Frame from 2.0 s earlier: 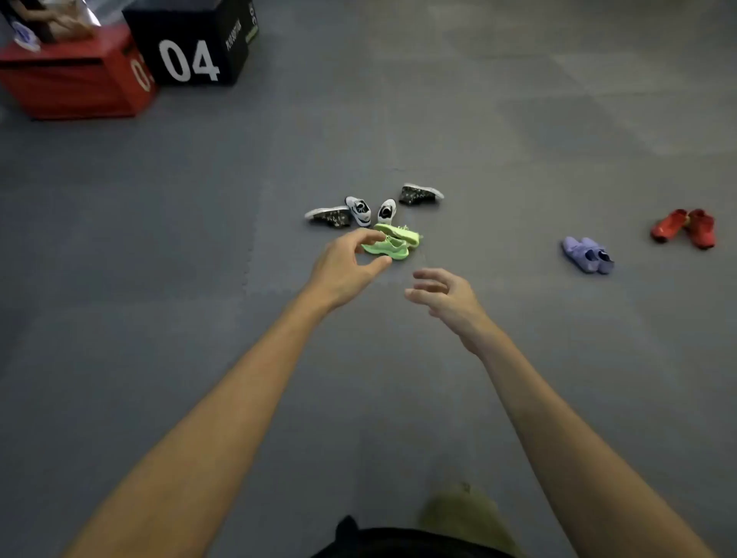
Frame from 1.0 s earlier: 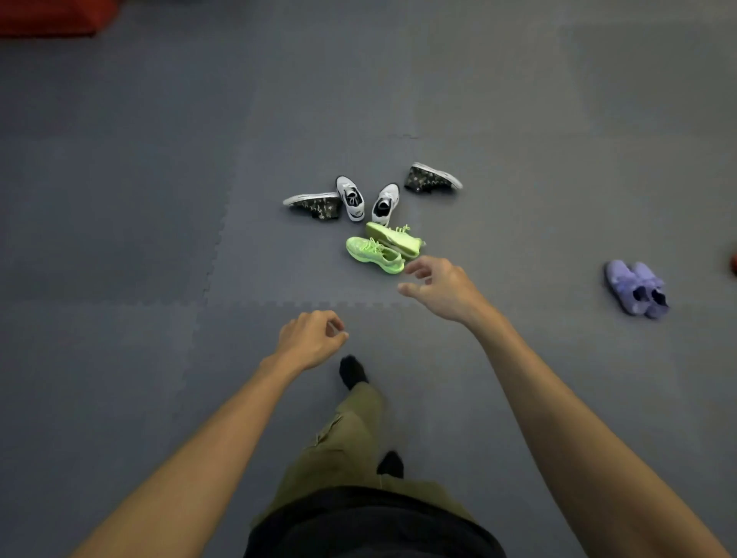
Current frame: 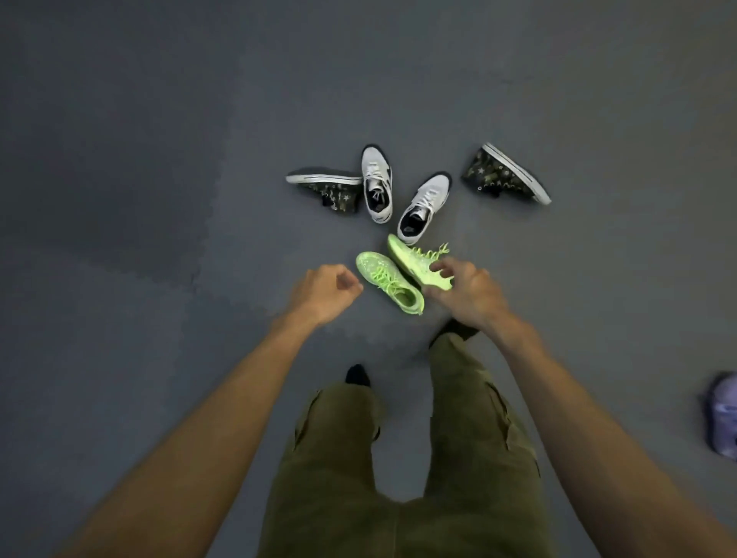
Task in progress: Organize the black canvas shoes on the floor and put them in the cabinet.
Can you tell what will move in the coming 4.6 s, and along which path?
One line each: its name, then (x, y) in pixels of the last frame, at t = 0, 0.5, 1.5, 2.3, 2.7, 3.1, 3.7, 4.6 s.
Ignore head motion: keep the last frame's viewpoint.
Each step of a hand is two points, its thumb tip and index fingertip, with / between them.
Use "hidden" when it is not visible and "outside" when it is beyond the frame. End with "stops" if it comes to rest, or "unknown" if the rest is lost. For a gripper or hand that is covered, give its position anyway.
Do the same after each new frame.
black camouflage canvas shoe: (328, 190) (328, 190) (330, 178) (408, 135) (460, 148) (458, 152) (460, 147) (461, 162)
left hand: (363, 284)/(359, 286) (368, 242)/(370, 243) (336, 187)/(334, 190) (415, 113)/(408, 111) (461, 146)/(455, 141) (463, 170)/(455, 163) (467, 168)/(461, 165) (456, 183)/(454, 173)
right hand: (422, 289)/(429, 274) (402, 224)/(405, 216) (370, 208)/(374, 199) (428, 161)/(435, 155) (470, 181)/(474, 182) (469, 185)/(466, 192) (497, 157)/(500, 158) (463, 192)/(465, 195)

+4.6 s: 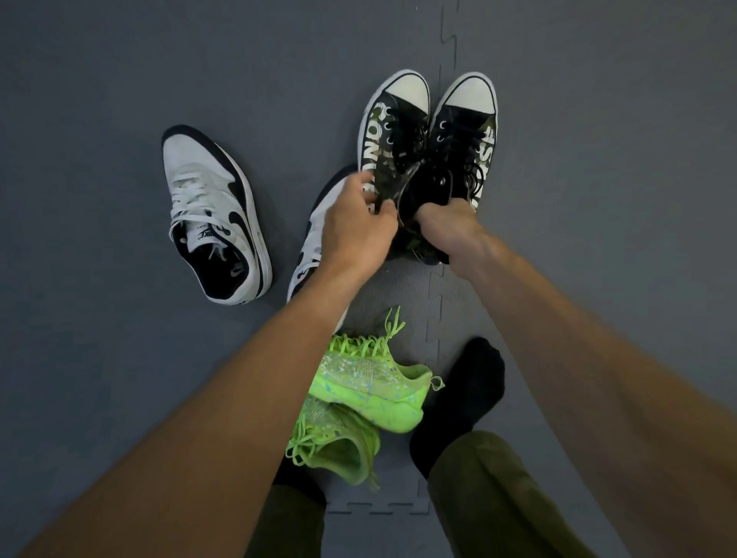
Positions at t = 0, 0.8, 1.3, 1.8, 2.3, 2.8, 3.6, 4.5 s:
black camouflage canvas shoe: (461, 150) (403, 420) hidden hidden hidden hidden hidden hidden
right hand: (410, 215)/(414, 216) outside unknown

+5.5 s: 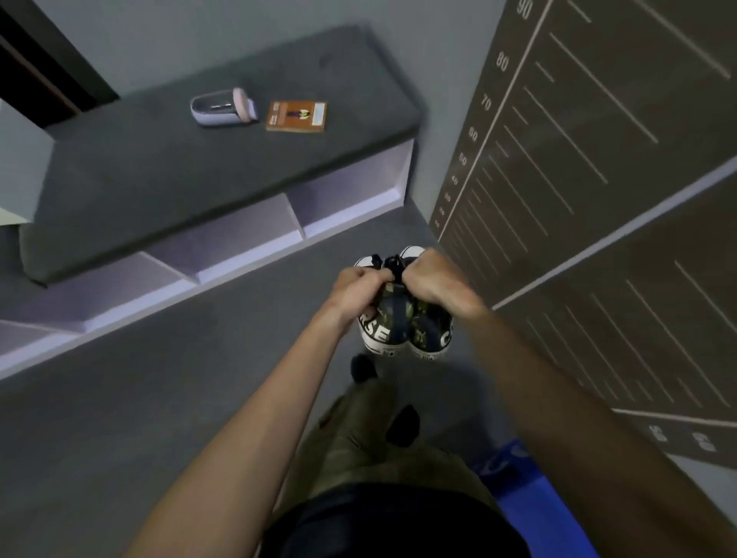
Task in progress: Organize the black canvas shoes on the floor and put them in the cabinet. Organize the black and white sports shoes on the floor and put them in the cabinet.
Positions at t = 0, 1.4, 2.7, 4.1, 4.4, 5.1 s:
black camouflage canvas shoe: (383, 311) (373, 185) (355, 146) hidden hidden hidden
black camouflage canvas shoe: (428, 313) (386, 186) (364, 137) hidden hidden hidden
left hand: (394, 272)/(393, 276) (374, 184)/(373, 183) (333, 188)/(333, 187) outside outside unknown
right hand: (411, 269)/(414, 278) (382, 181)/(379, 185) (359, 209)/(353, 209) outside outside unknown

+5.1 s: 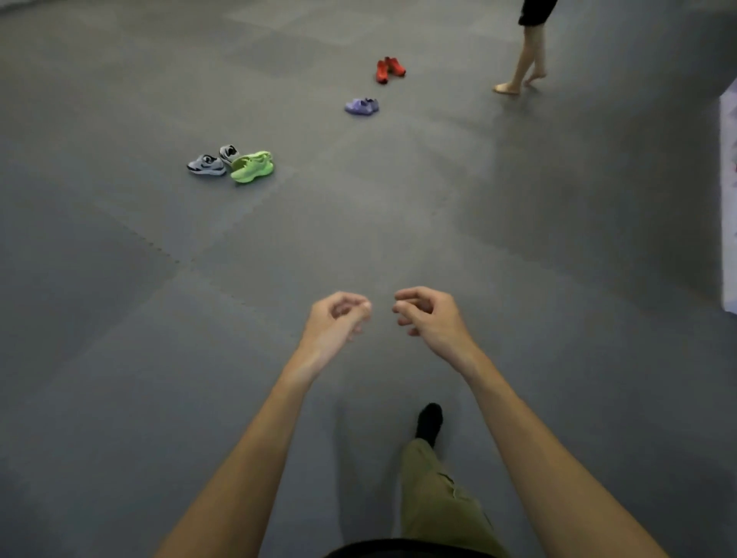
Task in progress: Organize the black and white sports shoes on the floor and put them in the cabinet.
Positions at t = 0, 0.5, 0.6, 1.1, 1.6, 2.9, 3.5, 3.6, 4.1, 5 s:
white and black sports shoe: (230, 155) (230, 155) (230, 155) (230, 155) (230, 155) (230, 155) (230, 154) (229, 152) (191, 152) (199, 174)
left hand: (365, 305)/(367, 304) (330, 158)/(331, 160) (312, 114)/(313, 117) (278, 66)/(279, 70) (250, 22)/(252, 30) (218, 110)/(219, 111) (233, 160)/(231, 163) (231, 157)/(229, 160) (202, 155)/(203, 157) (214, 170)/(212, 176)
right hand: (400, 306)/(395, 300) (360, 147)/(356, 145) (347, 145)/(343, 144) (295, 53)/(293, 53) (264, 34)/(263, 35) (222, 107)/(222, 110) (235, 148)/(234, 150) (234, 147)/(233, 148) (210, 141)/(208, 141) (221, 166)/(213, 171)

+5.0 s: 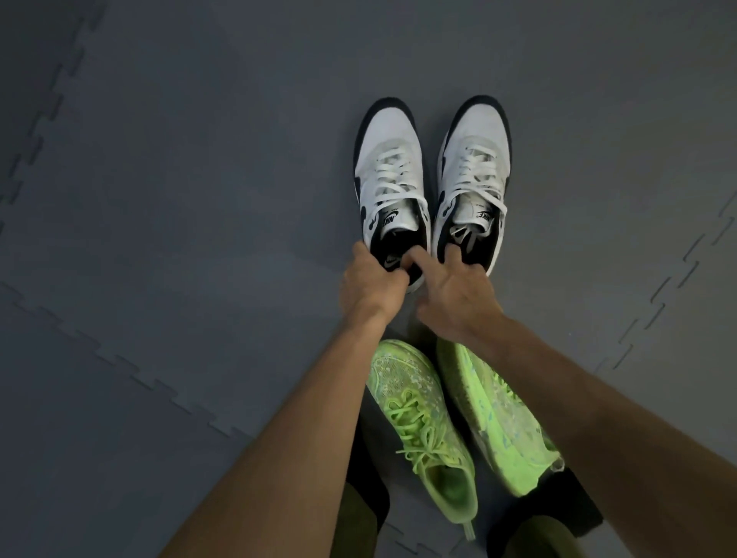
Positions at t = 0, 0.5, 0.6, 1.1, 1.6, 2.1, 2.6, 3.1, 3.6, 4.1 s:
white and black sports shoe: (391, 190) (394, 279) (400, 335) hidden hidden hidden hidden hidden hidden hidden
white and black sports shoe: (474, 184) (483, 259) (512, 297) hidden hidden hidden hidden hidden hidden hidden
left hand: (400, 268)/(377, 256) (412, 316)/(391, 340) (418, 359)/(398, 398) unknown
right hand: (426, 297)/(410, 256) (423, 382)/(424, 329) (434, 456)/(433, 371) unknown

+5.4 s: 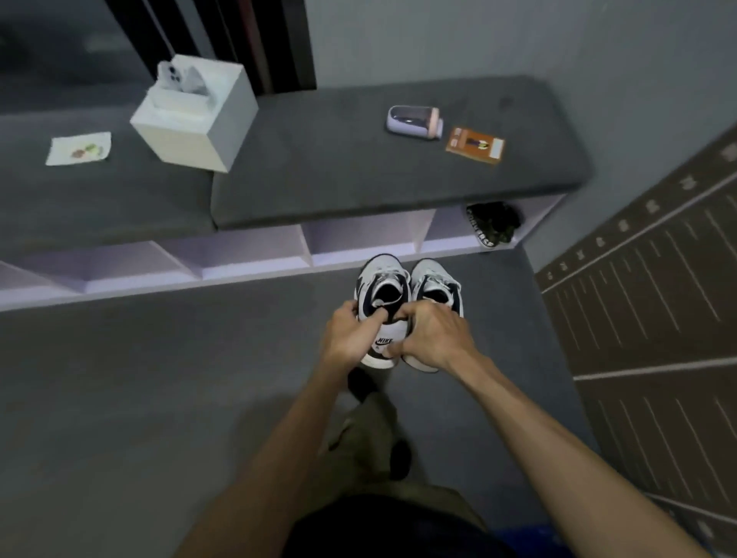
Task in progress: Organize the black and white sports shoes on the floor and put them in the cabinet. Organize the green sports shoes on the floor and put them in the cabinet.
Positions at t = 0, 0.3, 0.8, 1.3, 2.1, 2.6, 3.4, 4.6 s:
white and black sports shoe: (382, 305) (385, 261) (384, 254) (383, 232) (391, 228) (391, 228) hidden hidden
white and black sports shoe: (435, 301) (426, 250) (409, 244) (403, 228) (408, 223) (408, 223) hidden hidden
left hand: (386, 311)/(376, 309) (388, 262)/(377, 262) (389, 262)/(380, 264) (388, 243)/(381, 243) (388, 246)/(387, 248) (392, 261)/(387, 269) outside outside
right hand: (381, 352)/(390, 322) (383, 290)/(395, 274) (391, 279)/(392, 268) (390, 255)/(390, 246) (396, 250)/(395, 238) (405, 261)/(395, 252) (98, 525)/(86, 505) outside

